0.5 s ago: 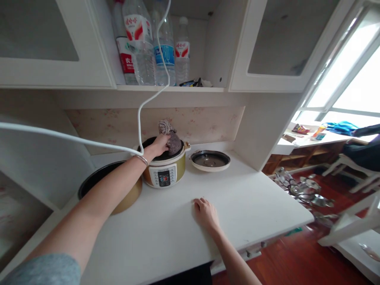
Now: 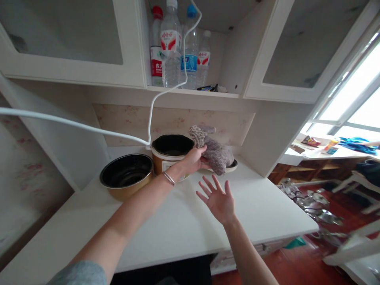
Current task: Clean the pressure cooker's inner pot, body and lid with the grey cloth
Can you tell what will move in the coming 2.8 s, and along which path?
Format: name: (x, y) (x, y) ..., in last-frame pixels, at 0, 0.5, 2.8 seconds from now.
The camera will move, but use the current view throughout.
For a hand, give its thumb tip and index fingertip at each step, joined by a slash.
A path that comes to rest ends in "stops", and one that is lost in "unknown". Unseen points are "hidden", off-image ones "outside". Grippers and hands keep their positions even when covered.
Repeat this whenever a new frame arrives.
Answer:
grey patterned cloth: (214, 150) (213, 198) (214, 204)
gold and black inner pot: (127, 176) (127, 176) (166, 128)
left hand: (208, 147)/(212, 148) (202, 203)/(201, 206) (149, 131)/(148, 122)
right hand: (225, 181)/(211, 176) (226, 205)/(226, 201) (181, 135)/(182, 130)

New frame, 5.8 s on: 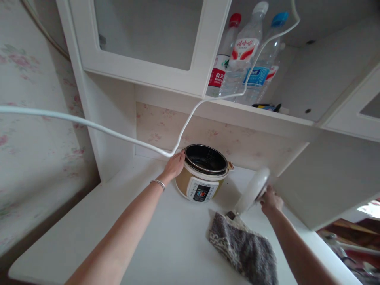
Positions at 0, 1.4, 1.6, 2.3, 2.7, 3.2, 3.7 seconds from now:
round pressure cooker lid: (252, 192) (204, 158) (203, 159) (205, 159) stops
left hand: (185, 154)/(186, 152) (181, 152)/(182, 151) (181, 153)/(182, 151) (182, 154)/(182, 151) (183, 157)/(182, 152) (214, 220)/(226, 211) (243, 273)/(248, 254)
right hand: (267, 185)/(263, 186) (200, 141)/(204, 141) (199, 142)/(204, 142) (198, 146)/(200, 144) (204, 149)/(202, 142) (243, 221)/(237, 216) (242, 235)/(236, 228)

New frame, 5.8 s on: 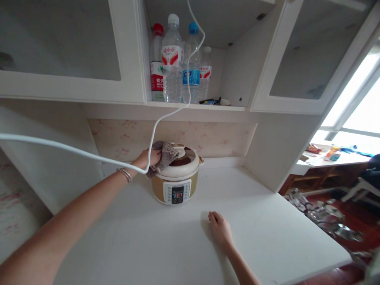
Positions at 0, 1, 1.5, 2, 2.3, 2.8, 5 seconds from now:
grey patterned cloth: (164, 156) (180, 159) (182, 148) (184, 157) (156, 170) (143, 163) (181, 146)
left hand: (163, 154)/(164, 155) (140, 176)/(144, 171) (160, 161)/(164, 156) (158, 161)/(161, 154) (156, 165)/(156, 155) unknown
right hand: (211, 212)/(208, 219) (189, 157)/(186, 152) (184, 140)/(184, 144) (189, 151)/(187, 149) (163, 168)/(163, 159) (139, 161)/(145, 159) (186, 145)/(186, 145)

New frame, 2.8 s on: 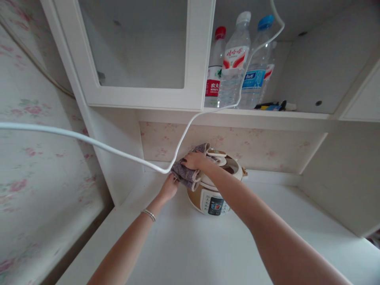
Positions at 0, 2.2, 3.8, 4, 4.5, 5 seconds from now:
grey patterned cloth: (189, 169) (229, 156) outside outside (317, 277) (317, 277)
gold and white pressure cooker body: (213, 197) (213, 194) (233, 196) (233, 197) (231, 195) (236, 199)
round pressure cooker lid: (220, 166) (220, 166) (220, 166) (220, 166) (220, 166) (241, 170)
right hand: (181, 164)/(185, 162) (230, 154)/(230, 153) outside outside outside/(298, 270) outside/(299, 272)

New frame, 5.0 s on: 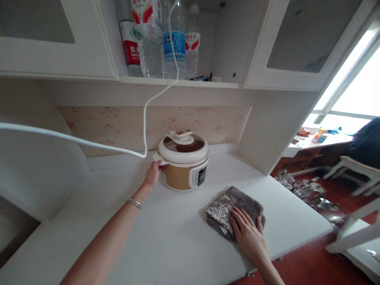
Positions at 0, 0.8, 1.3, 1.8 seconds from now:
gold and white pressure cooker body: (185, 173) (219, 164) stops
round pressure cooker lid: (183, 146) (220, 141) stops
left hand: (160, 161)/(163, 162) (202, 149)/(203, 153) (162, 207)/(158, 216) (151, 213)/(145, 224)
right hand: (232, 222)/(229, 211) (235, 220)/(228, 210) (230, 205)/(230, 198) (194, 224)/(189, 218)

